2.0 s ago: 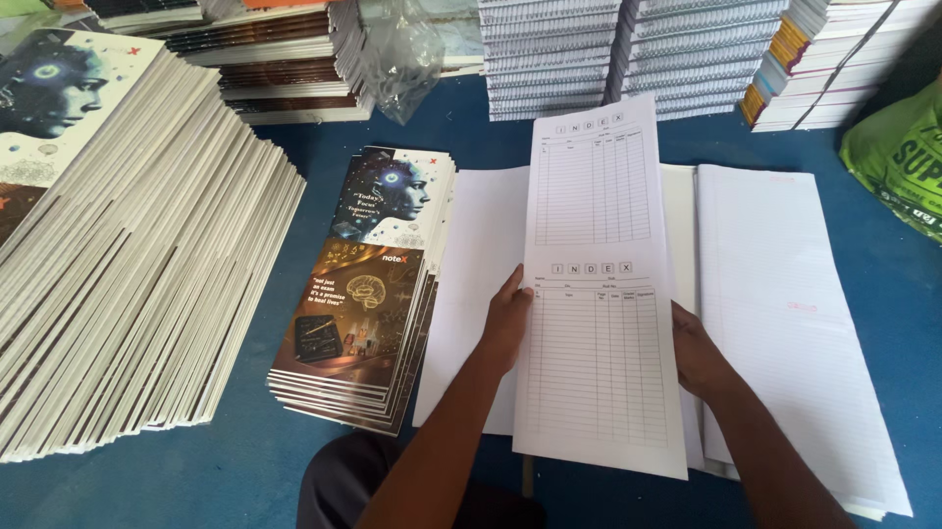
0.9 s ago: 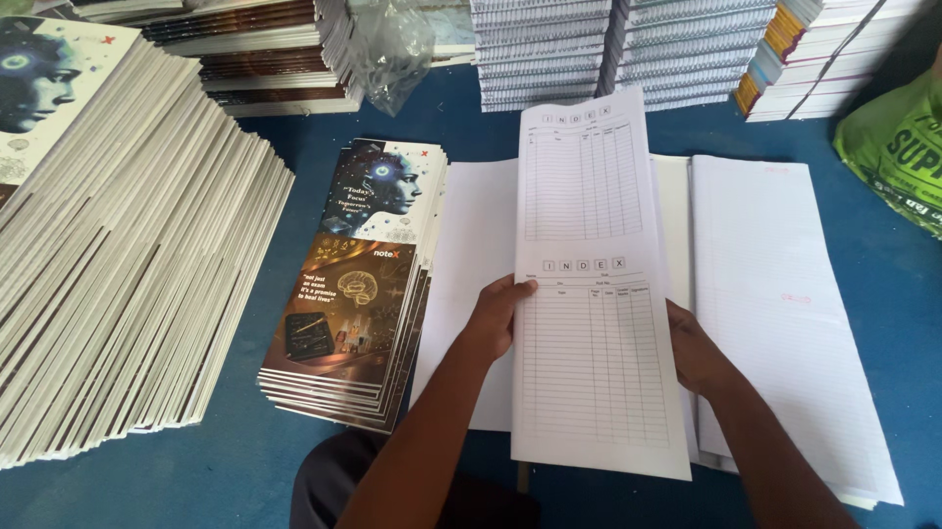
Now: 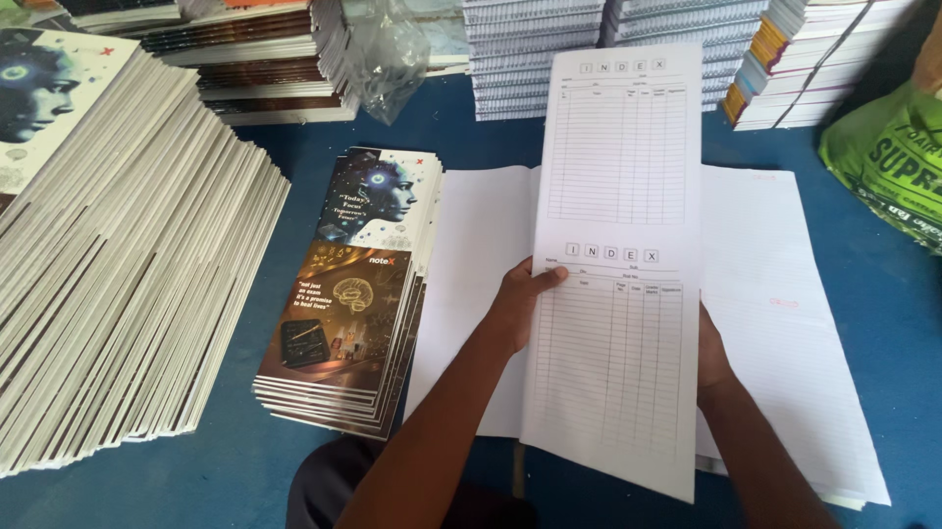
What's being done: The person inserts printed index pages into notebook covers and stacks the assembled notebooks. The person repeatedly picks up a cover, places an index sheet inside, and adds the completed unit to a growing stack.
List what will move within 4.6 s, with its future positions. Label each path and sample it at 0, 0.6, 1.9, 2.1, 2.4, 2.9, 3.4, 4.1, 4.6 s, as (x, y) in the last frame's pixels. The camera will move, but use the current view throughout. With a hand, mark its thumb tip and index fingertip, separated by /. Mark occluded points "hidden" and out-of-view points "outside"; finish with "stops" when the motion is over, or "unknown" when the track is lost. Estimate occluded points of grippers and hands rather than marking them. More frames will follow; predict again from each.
folded index page bundle: (615, 267) (591, 318) (606, 312) (607, 313) (612, 314) (611, 315) (610, 313) (612, 318) (647, 301)
printed noteX notebook cover: (358, 251) (358, 251) (358, 251) (358, 251) (358, 251) (358, 251) (353, 251) (347, 245) (469, 252)
left hand: (568, 268)/(570, 261) (550, 325)/(545, 321) (553, 375)/(545, 353) (554, 375)/(542, 354) (518, 347)/(515, 339) (396, 332)/(372, 310) (409, 352)/(376, 322) (380, 310)/(381, 321) (466, 308)/(460, 297)
right hand: (664, 298)/(659, 282) (629, 331)/(625, 349) (631, 341)/(643, 339) (634, 342)/(645, 330) (641, 343)/(652, 334) (638, 345)/(646, 339) (638, 347)/(647, 340) (641, 348)/(651, 338) (675, 334)/(685, 319)

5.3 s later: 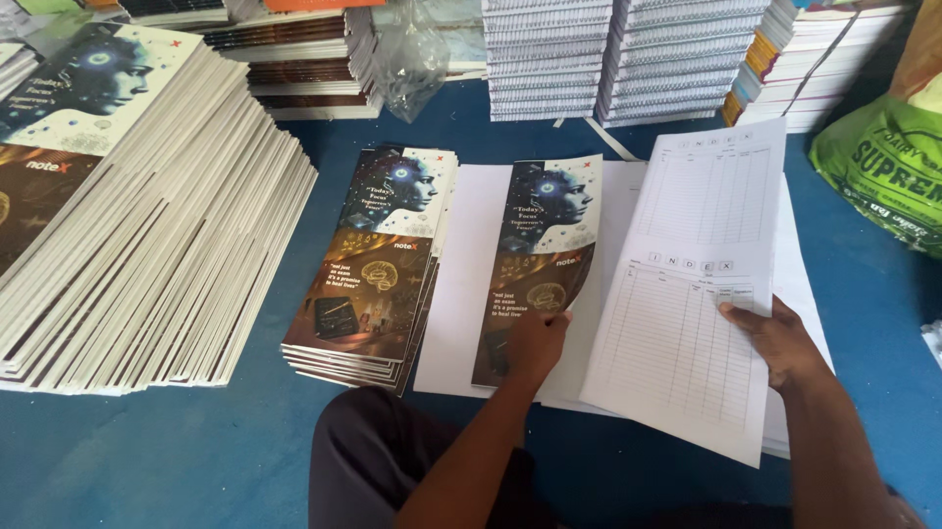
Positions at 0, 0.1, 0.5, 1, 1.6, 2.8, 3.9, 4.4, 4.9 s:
folded index page bundle: (692, 276) (685, 276) (645, 286) (639, 292) (659, 274) hidden hidden hidden hidden
printed noteX notebook cover: (542, 257) (543, 255) (545, 257) (559, 263) (576, 267) (574, 266) (581, 263) stops
left hand: (569, 312)/(561, 336) (572, 315)/(564, 334) (581, 334)/(573, 340) (598, 352)/(587, 364) (561, 322)/(547, 307) (512, 298)/(504, 275) (523, 298)/(513, 273) (528, 297)/(519, 272) (534, 311)/(516, 280)
right hand: (721, 307)/(729, 293) (715, 308)/(726, 296) (662, 310)/(670, 296) (628, 314)/(631, 306) (633, 315)/(631, 301) (622, 318)/(620, 300) (629, 321)/(620, 306) (622, 334)/(616, 320) (634, 320)/(619, 323)

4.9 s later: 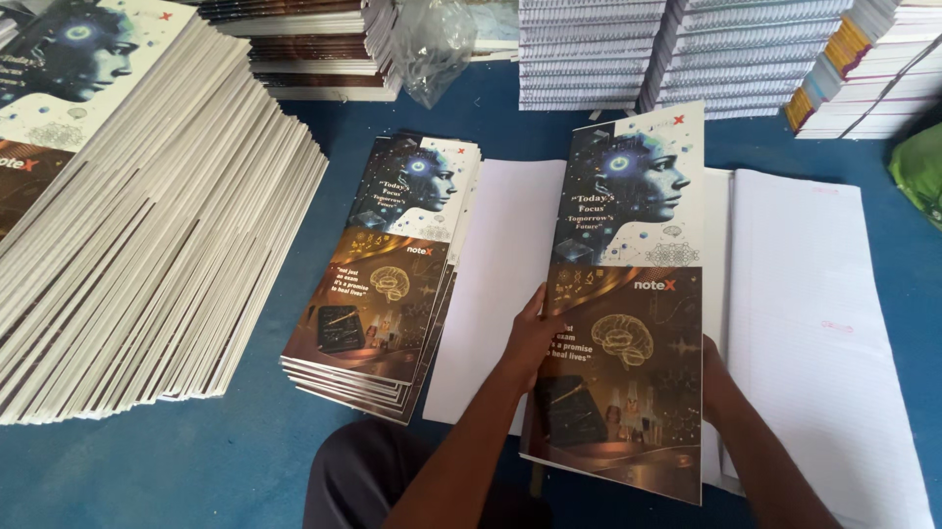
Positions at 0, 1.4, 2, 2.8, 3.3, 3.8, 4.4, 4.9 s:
printed noteX notebook cover: (624, 273) (610, 301) (516, 247) (169, 138) (17, 141) (24, 150) (35, 150) (33, 149)
left hand: (563, 325)/(543, 286) (558, 321)/(542, 297) (446, 245)/(452, 228) (34, 128)/(61, 114) outside outside outside outside
right hand: (674, 337)/(655, 338) (658, 344)/(652, 343) (557, 294)/(553, 294) (184, 197)/(203, 180) (19, 187)/(46, 166) (14, 196)/(39, 182) (8, 202)/(44, 189) outside/(53, 158)

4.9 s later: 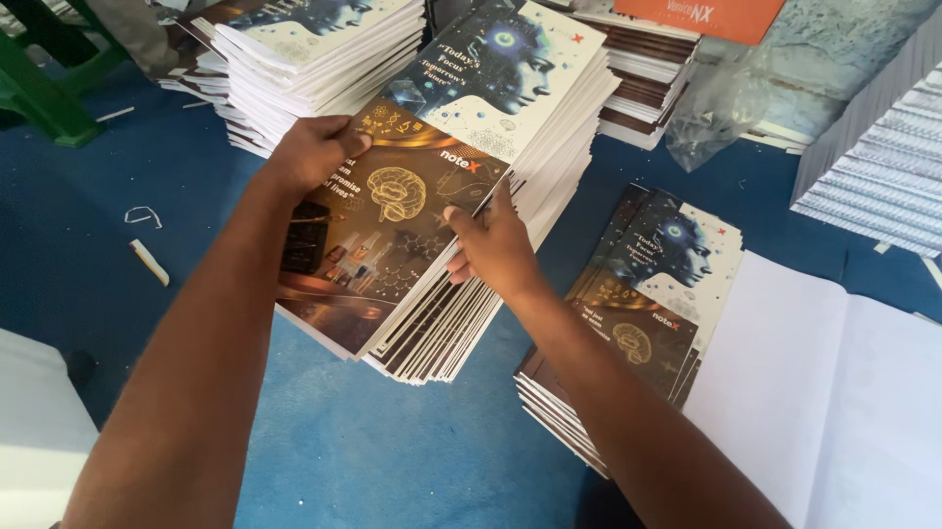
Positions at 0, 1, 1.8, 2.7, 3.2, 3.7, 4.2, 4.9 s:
white printed index sheet: (832, 404) (832, 404) (832, 404) (832, 404) (817, 448) (826, 450) stops
left hand: (367, 140)/(367, 133) (366, 148)/(365, 120) (690, 320)/(702, 289) (678, 483)/(647, 443) (676, 482)/(646, 426) (700, 450)/(687, 431) (671, 450)/(652, 434) (687, 454)/(667, 454)
right hand: (450, 211)/(476, 177) (556, 222)/(595, 188) (854, 452)/(900, 425) outside outside outside outside outside

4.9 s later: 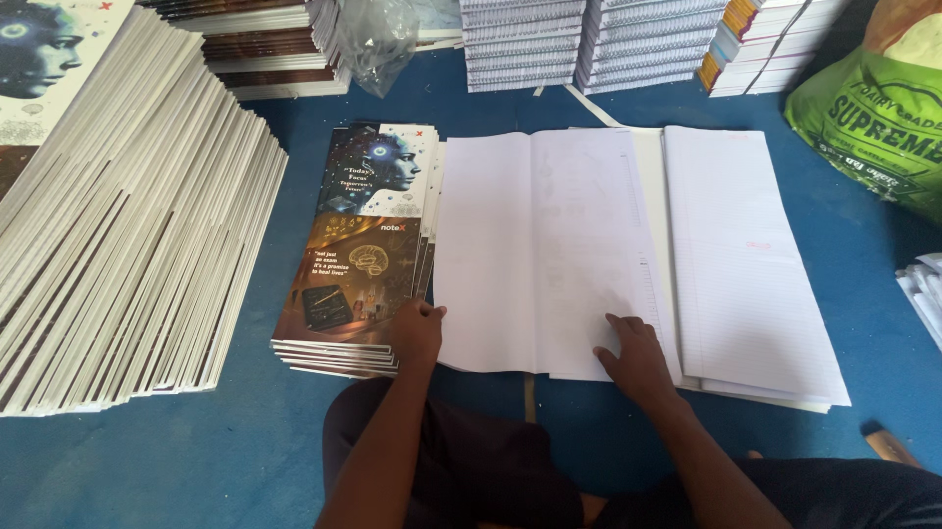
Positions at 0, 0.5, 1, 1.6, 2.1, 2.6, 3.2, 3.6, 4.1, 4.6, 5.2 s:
white printed index sheet: (534, 247) (535, 248) (537, 251) (534, 246) (534, 246) (534, 247) (534, 249) (533, 250) (533, 248) (532, 244) (572, 233)
folded ruled paper bundle: (739, 251) (739, 251) (739, 251) (731, 251) (732, 249) (730, 265) (724, 265) (719, 267) (729, 256) (653, 233) (630, 241)
left hand: (445, 309)/(431, 319) (442, 307)/(433, 310) (449, 308)/(437, 315) (448, 308)/(436, 314) (448, 306)/(439, 312) (450, 306)/(439, 311) (447, 311)/(438, 315) (442, 309)/(432, 313) (444, 304)/(436, 291) (473, 276)/(470, 260) (616, 300)/(603, 295)
right hand: (598, 352)/(612, 318) (597, 350)/(610, 317) (666, 326)/(680, 310) (671, 335)/(698, 319) (691, 322)/(706, 321) (683, 329)/(710, 320) (730, 322)/(809, 328) (749, 311)/(771, 324) (770, 283)/(785, 272) (689, 261)/(694, 247) (632, 279)/(632, 263)

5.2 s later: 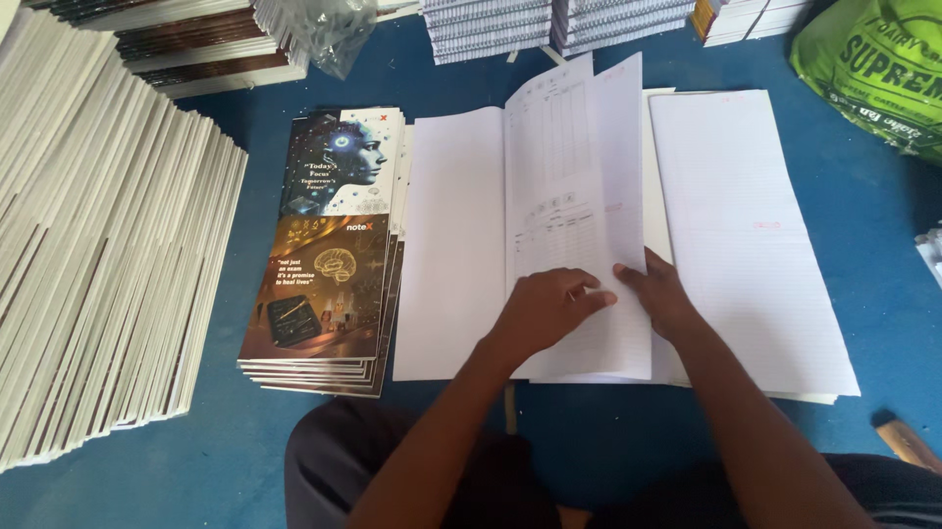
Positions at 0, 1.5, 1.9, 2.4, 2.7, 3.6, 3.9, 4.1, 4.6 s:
white printed index sheet: (553, 220) (564, 221) (565, 220) (566, 218) (565, 218) (568, 211) (565, 246) (563, 247) (568, 241)
left hand: (599, 298)/(586, 292) (497, 229)/(493, 218) (500, 230)/(497, 211) (497, 226)/(504, 207) (495, 225)/(502, 206) (519, 229)/(528, 227) (522, 259)/(526, 260) (520, 266)/(525, 266) (519, 258)/(527, 266)
right hand: (620, 269)/(620, 249) (606, 259)/(606, 240) (603, 258)/(603, 241) (610, 252)/(606, 243) (606, 255)/(605, 243) (610, 255)/(607, 243) (600, 275)/(602, 260) (600, 284)/(611, 266) (636, 230)/(614, 248)

